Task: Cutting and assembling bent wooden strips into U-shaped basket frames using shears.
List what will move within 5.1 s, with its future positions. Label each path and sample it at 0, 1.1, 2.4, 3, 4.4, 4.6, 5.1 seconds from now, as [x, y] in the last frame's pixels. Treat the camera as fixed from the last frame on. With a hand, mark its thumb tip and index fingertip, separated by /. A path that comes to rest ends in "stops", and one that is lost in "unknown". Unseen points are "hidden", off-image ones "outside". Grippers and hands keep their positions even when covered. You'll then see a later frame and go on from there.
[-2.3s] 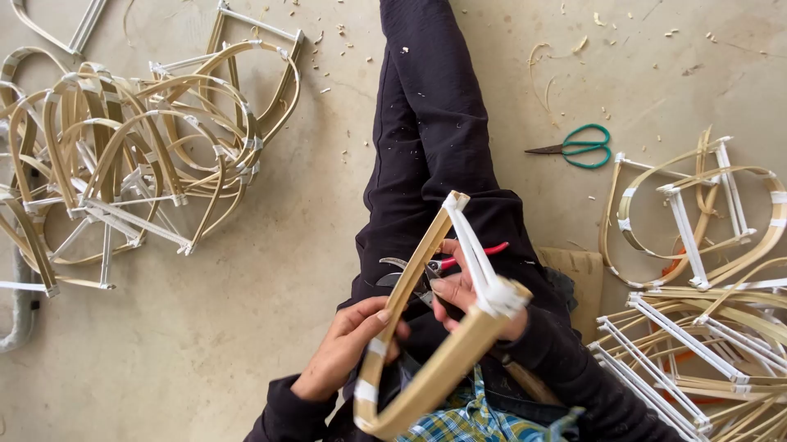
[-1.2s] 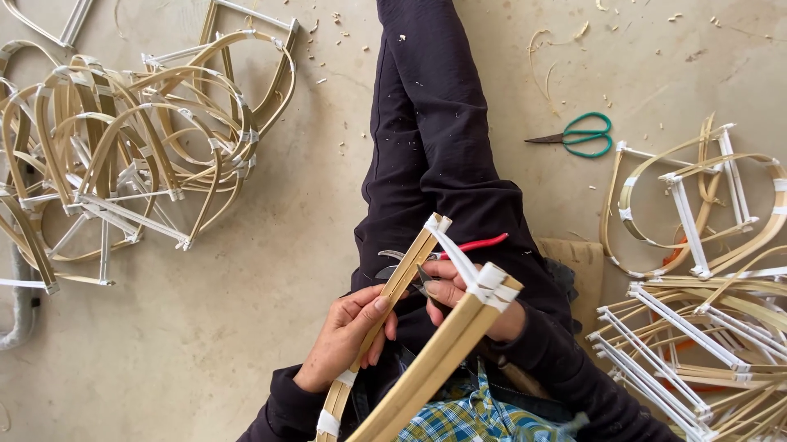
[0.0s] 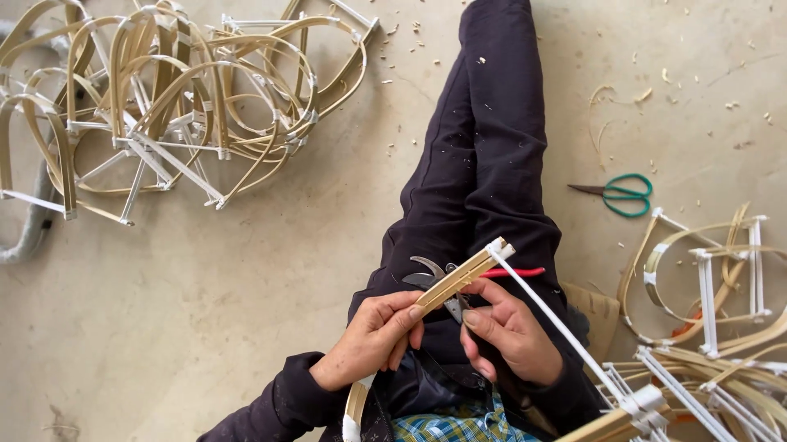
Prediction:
U-shaped bamboo frame with white crossbar: [492, 374] [490, 371] [493, 322] [493, 138] [508, 265] [507, 255] [511, 260]
knife with wooden handle: [502, 374] [490, 376] [515, 361] [520, 348] [505, 371] [503, 374] [511, 360]
left hand: [417, 307]/[440, 296] [421, 309]/[449, 303] [442, 244]/[452, 214] [405, 201]/[401, 191] [422, 241]/[441, 242] stops
right hand: [473, 312]/[453, 289] [453, 335]/[442, 294] [471, 287]/[448, 275] [495, 268]/[475, 239] [442, 290]/[434, 259] [431, 306]/[429, 269] [454, 273]/[451, 251]

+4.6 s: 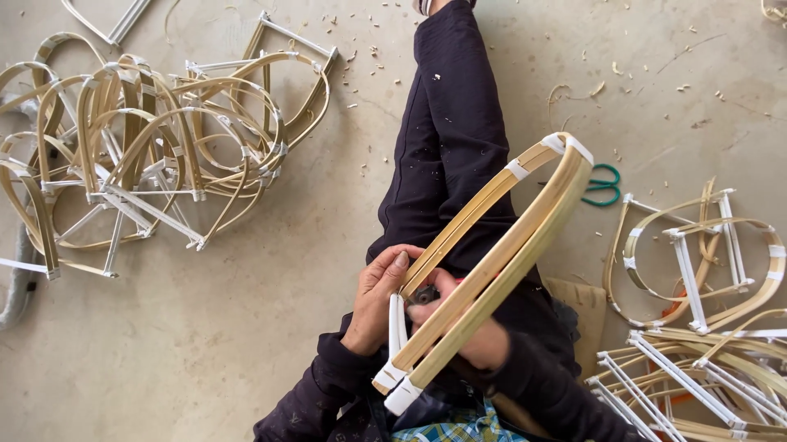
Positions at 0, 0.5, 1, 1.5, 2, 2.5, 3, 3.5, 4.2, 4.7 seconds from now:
U-shaped bamboo frame with white crossbar: [480, 260] [485, 265] [485, 260] [480, 271] [475, 281] [466, 287] [474, 287] [465, 297] [464, 305] [456, 302]
knife with wooden handle: [489, 378] [496, 363] [494, 350] [490, 360] [491, 364] [500, 350] [498, 350] [522, 336] [516, 342] [511, 341]
left hand: [403, 250]/[422, 251] [399, 254]/[419, 253] [398, 253]/[417, 252] [395, 256]/[415, 256] [393, 258]/[414, 258] [386, 264]/[408, 264] [383, 265]/[406, 263] [380, 270]/[402, 268] [376, 274]/[397, 273] [374, 276]/[395, 276]
right hand: [413, 319]/[408, 283] [432, 284]/[428, 263] [439, 270]/[432, 255] [426, 291]/[417, 264] [419, 295]/[408, 265] [435, 274]/[431, 252] [441, 273]/[431, 257] [474, 247]/[467, 222] [459, 260]/[449, 245] [451, 260]/[440, 249]

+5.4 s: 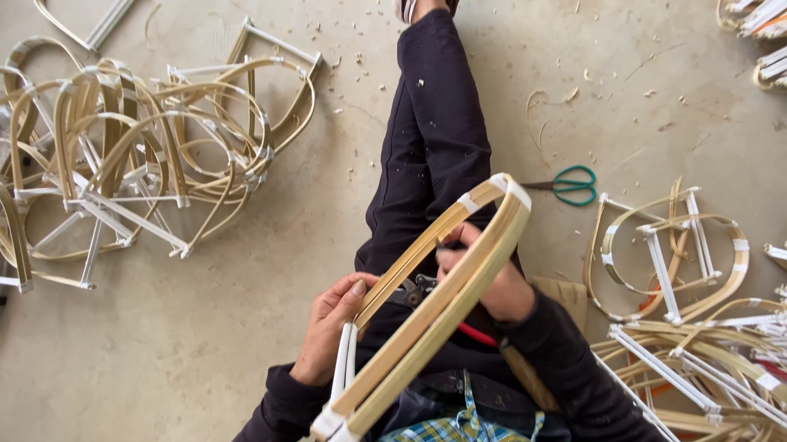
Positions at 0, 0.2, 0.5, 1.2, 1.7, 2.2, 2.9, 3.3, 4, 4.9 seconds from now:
U-shaped bamboo frame with white crossbar: [428, 301] [427, 303] [422, 303] [286, 251] [204, 273] [203, 378] [336, 311] [413, 325] [384, 344] hidden
red-handled pruning shears: [428, 297] [428, 297] [428, 297] [428, 297] [426, 312] [466, 267] [479, 244] [464, 237] [536, 242] [440, 299]
knife with wooden handle: [499, 334] [509, 329] [511, 324] [566, 281] stops
left hand: [361, 287]/[382, 287] [359, 287]/[380, 287] [358, 290]/[379, 290] [362, 275]/[362, 242] [317, 240]/[298, 211] [310, 237]/[322, 216] [320, 232]/[319, 200] [397, 311]/[422, 288] [412, 261]/[424, 245] unknown
right hand: [443, 256]/[436, 243] [458, 246]/[449, 229] [460, 240]/[454, 219] [541, 235]/[545, 220] [434, 351]/[416, 281] [471, 292]/[459, 250] [454, 270]/[448, 222] [438, 262]/[436, 229] [519, 241]/[535, 193] [557, 255]/[569, 230]

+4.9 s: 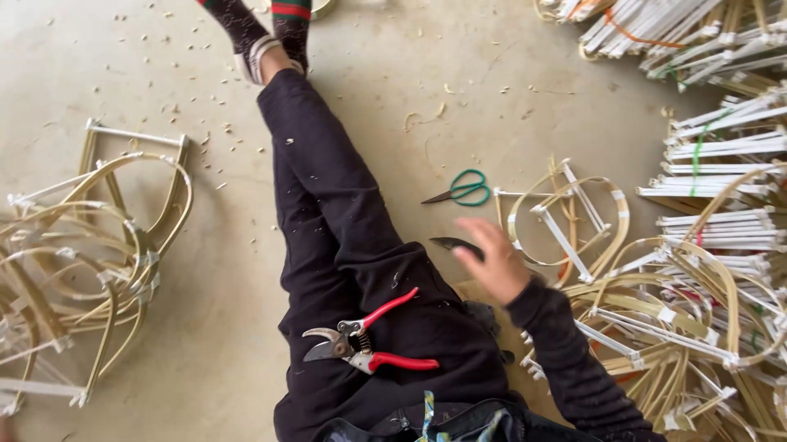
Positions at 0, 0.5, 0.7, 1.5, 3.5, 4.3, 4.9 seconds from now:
U-shaped bamboo frame with white crossbar: [556, 219] [572, 183] [507, 151] [301, 441] hidden [344, 440] outside
red-handled pruning shears: [359, 346] [359, 346] [359, 346] [369, 359] [373, 368] [390, 333] [391, 356]
right hand: [457, 253]/[460, 226] [545, 206]/[546, 204] [543, 232]/[535, 208] [387, 387]/[342, 334] [414, 393]/[399, 362] [382, 360]/[364, 320] [393, 371]/[354, 333]

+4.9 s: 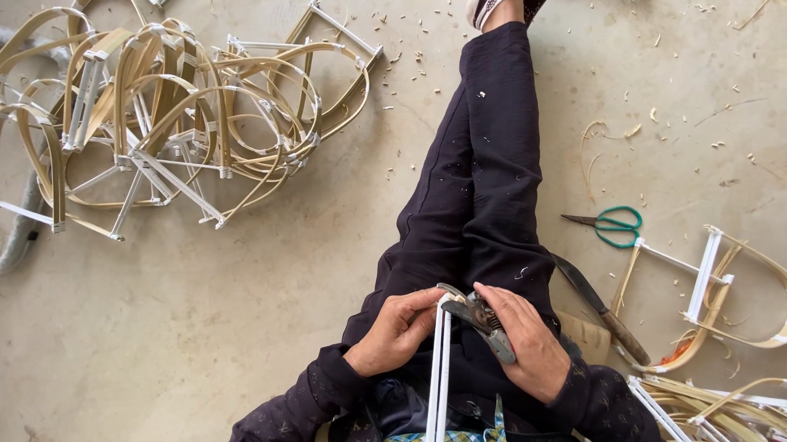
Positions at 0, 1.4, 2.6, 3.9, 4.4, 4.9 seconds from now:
U-shaped bamboo frame with white crossbar: [434, 374] [440, 349] [433, 237] hidden [102, 109] [102, 109]
U-shaped bamboo frame with white crossbar: [743, 287] [743, 287] [743, 287] [732, 280] [639, 214] [355, 326]
red-handled pruning shears: [484, 322] [495, 262] [454, 293] [454, 293] [454, 293] [451, 309]
left hand: [444, 311]/[459, 295] [470, 292]/[476, 277] [347, 221]/[351, 182] [239, 167]/[244, 161] [495, 217]/[506, 153] [411, 237]/[419, 216]
right hand: [492, 335]/[481, 281] [461, 301]/[465, 267] [501, 289]/[492, 258] [663, 280]/[681, 279] [616, 292]/[603, 276] [458, 342]/[450, 298]

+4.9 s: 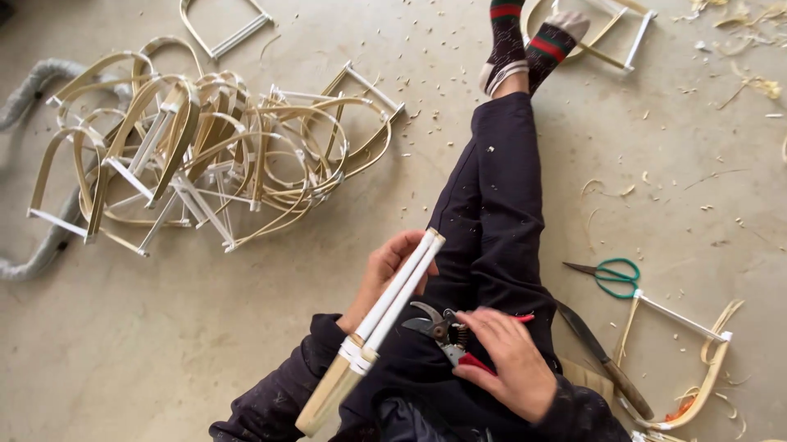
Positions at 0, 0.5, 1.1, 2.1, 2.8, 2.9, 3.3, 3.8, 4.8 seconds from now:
U-shaped bamboo frame with white crossbar: [375, 329] [426, 376] [434, 374] [436, 383] [461, 393] [410, 348] [442, 299] [450, 357] [455, 255]
red-handled pruning shears: [457, 336] [536, 291] [509, 341] [499, 359] [480, 331] [495, 305] [514, 278] [501, 304] [479, 293]
left hand: [425, 260]/[433, 241] [438, 332]/[451, 310] [439, 329]/[455, 314] [439, 341]/[459, 327] [450, 344]/[473, 328] [402, 288]/[412, 264] [397, 329]/[411, 272] [463, 309]/[468, 291] [377, 268]/[369, 212]
right hand: [464, 365]/[458, 321] [525, 306]/[540, 273] [512, 356]/[506, 301] [510, 380]/[498, 316] [485, 332]/[488, 311] [489, 323]/[492, 300] [479, 295]/[483, 270] [481, 331]/[492, 287] [492, 302]/[485, 277]

